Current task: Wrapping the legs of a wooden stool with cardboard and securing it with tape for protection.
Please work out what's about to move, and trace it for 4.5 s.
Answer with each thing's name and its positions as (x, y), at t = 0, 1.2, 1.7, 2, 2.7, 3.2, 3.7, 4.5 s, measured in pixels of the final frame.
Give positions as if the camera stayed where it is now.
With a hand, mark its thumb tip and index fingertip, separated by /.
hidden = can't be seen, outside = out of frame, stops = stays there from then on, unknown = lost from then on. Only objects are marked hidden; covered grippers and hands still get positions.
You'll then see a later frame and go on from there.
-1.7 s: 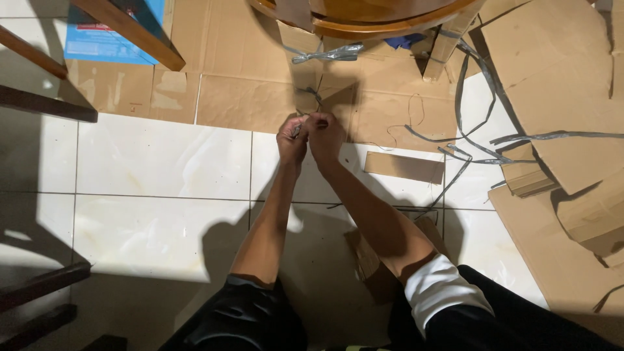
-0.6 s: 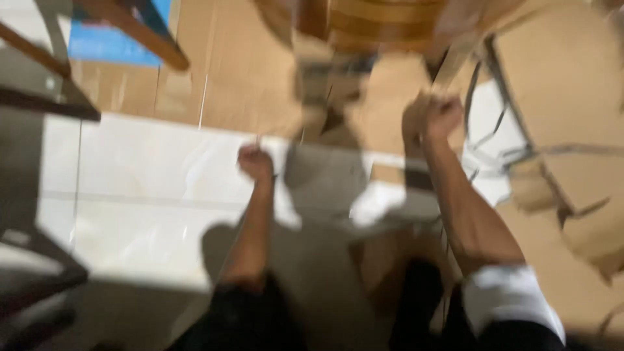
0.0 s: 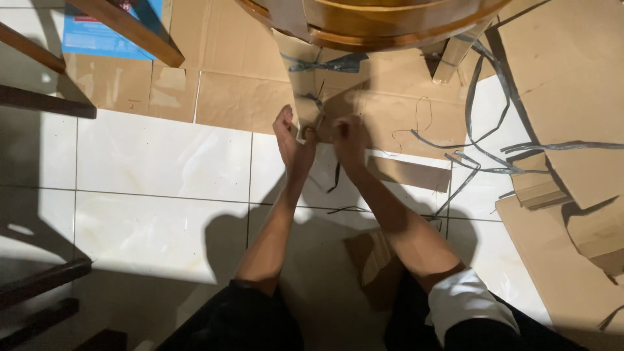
gray plastic tie strip: (333, 168) (333, 139) (312, 123) (310, 130) (316, 127) (314, 122) (317, 121) (317, 118)
left hand: (310, 128)/(296, 111) (287, 100)/(295, 89) (297, 127)/(299, 126) (306, 133)/(306, 130) (321, 136)/(320, 137) (310, 120)/(318, 126) (317, 121)/(317, 121) (314, 119)/(306, 126)
right hand: (338, 121)/(337, 123) (334, 71)/(331, 77) (329, 119)/(329, 116) (322, 129)/(314, 127) (318, 131)/(313, 121) (325, 123)/(323, 129) (324, 123)/(323, 129) (321, 123)/(315, 132)

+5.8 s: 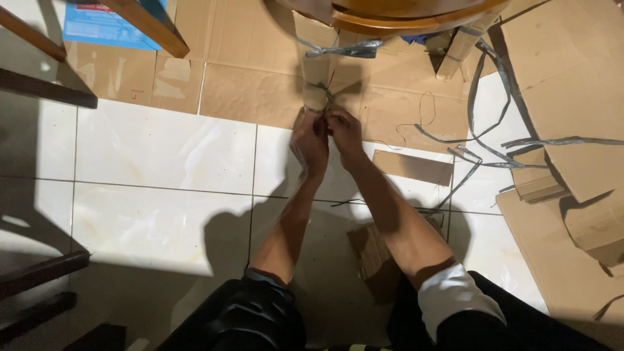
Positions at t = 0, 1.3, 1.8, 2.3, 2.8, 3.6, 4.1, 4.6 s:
left hand: (321, 118)/(321, 118) (316, 122)/(314, 118) (319, 122)/(318, 121) (317, 118)/(316, 121) (317, 124)/(318, 128) (314, 117)/(317, 119) (309, 109)/(311, 110) (311, 114)/(312, 111)
right hand: (323, 112)/(325, 112) (339, 112)/(340, 116) (327, 117)/(327, 110) (318, 114)/(324, 115) (324, 112)/(331, 116) (334, 106)/(334, 114) (336, 99)/(342, 105) (335, 100)/(342, 90)

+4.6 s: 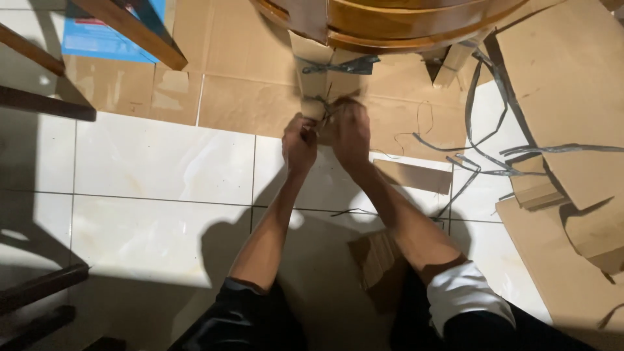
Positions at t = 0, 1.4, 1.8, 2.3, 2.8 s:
left hand: (311, 125)/(312, 122) (324, 123)/(318, 123) stops
right hand: (335, 111)/(342, 102) (329, 128)/(325, 133) (327, 124)/(326, 124) (327, 115)/(325, 122) (331, 118)/(326, 117)

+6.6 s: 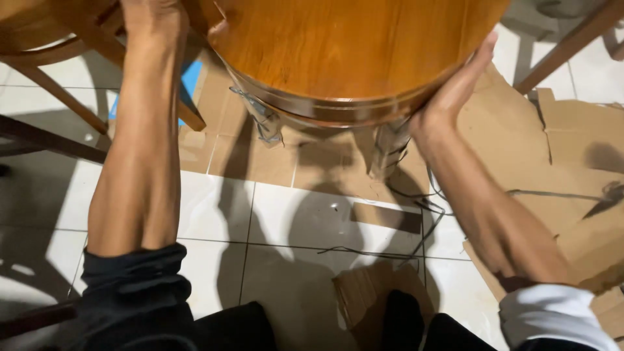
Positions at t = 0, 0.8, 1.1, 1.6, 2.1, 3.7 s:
round wooden stool: (351, 49) (282, 53) (276, 52) (287, 30) (275, 31) (236, 61)
left hand: (7, 44)/outside outside (130, 3)/(113, 9) (202, 60)/(201, 55) outside (316, 307)/(307, 283)
right hand: (494, 16)/(474, 21) (373, 94)/(369, 94) (426, 44)/(393, 51) outside (396, 43)/(372, 35) (408, 179)/(405, 183)

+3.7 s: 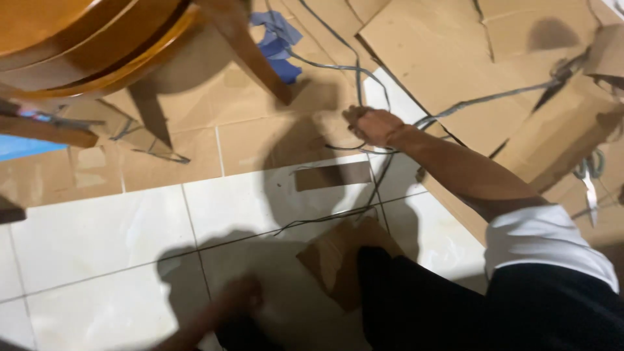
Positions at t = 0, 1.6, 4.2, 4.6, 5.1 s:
small folded cardboard piece: hidden hidden (295, 160) (300, 189) (314, 226)
wide cardboard sheet: hidden outside (316, 193) stops
left hand: (291, 284)/(278, 262) (251, 302)/(254, 303) (301, 166)/(283, 167) (296, 196)/(294, 194) (303, 234)/(299, 217)
right hand: (349, 125)/(348, 129) (458, 22)/(455, 28) outside (617, 176)/outside (556, 155)/(583, 154)

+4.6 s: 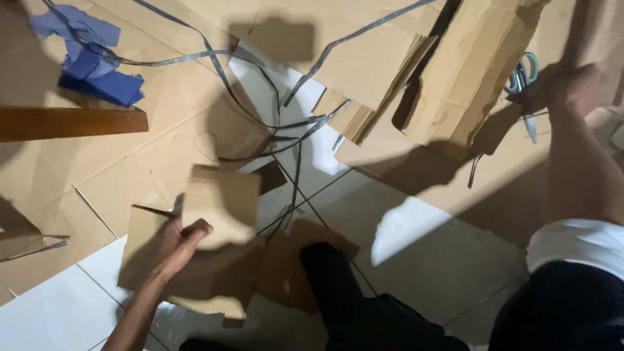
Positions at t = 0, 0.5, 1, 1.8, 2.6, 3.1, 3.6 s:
long creased cardboard piece: (595, 44) (550, 30) (514, 26) (158, 153) (61, 100) outside outside
small folded cardboard piece: (222, 205) (262, 227) (262, 220) (267, 222) stops
wide cardboard sheet: (185, 268) (185, 268) (185, 268) (150, 321) (124, 304) stops
left hand: (207, 229)/(204, 227) (239, 256)/(232, 236) (205, 260)/(198, 236) (132, 312)/(101, 287) (32, 143)/(4, 142) outside outside
right hand: (553, 70)/(580, 74) (481, 73)/(509, 62) (509, 52)/(510, 59) (230, 165)/(211, 147) (142, 81)/(147, 76) (13, 141)/outside outside

